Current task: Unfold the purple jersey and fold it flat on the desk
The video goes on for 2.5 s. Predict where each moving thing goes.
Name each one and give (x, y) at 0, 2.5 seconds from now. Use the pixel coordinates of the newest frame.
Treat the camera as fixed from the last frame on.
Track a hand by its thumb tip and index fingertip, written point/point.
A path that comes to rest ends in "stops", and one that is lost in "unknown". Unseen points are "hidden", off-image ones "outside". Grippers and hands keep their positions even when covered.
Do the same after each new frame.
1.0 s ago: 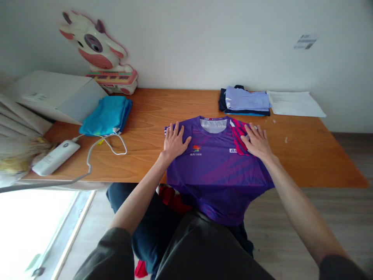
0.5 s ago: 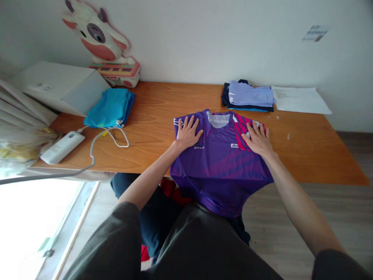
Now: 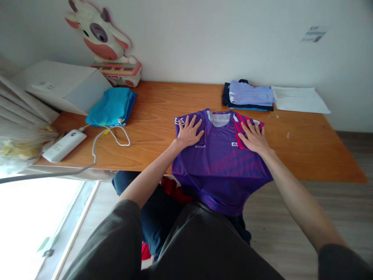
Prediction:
left hand: (204, 131)/(202, 119) (171, 200)/(168, 192)

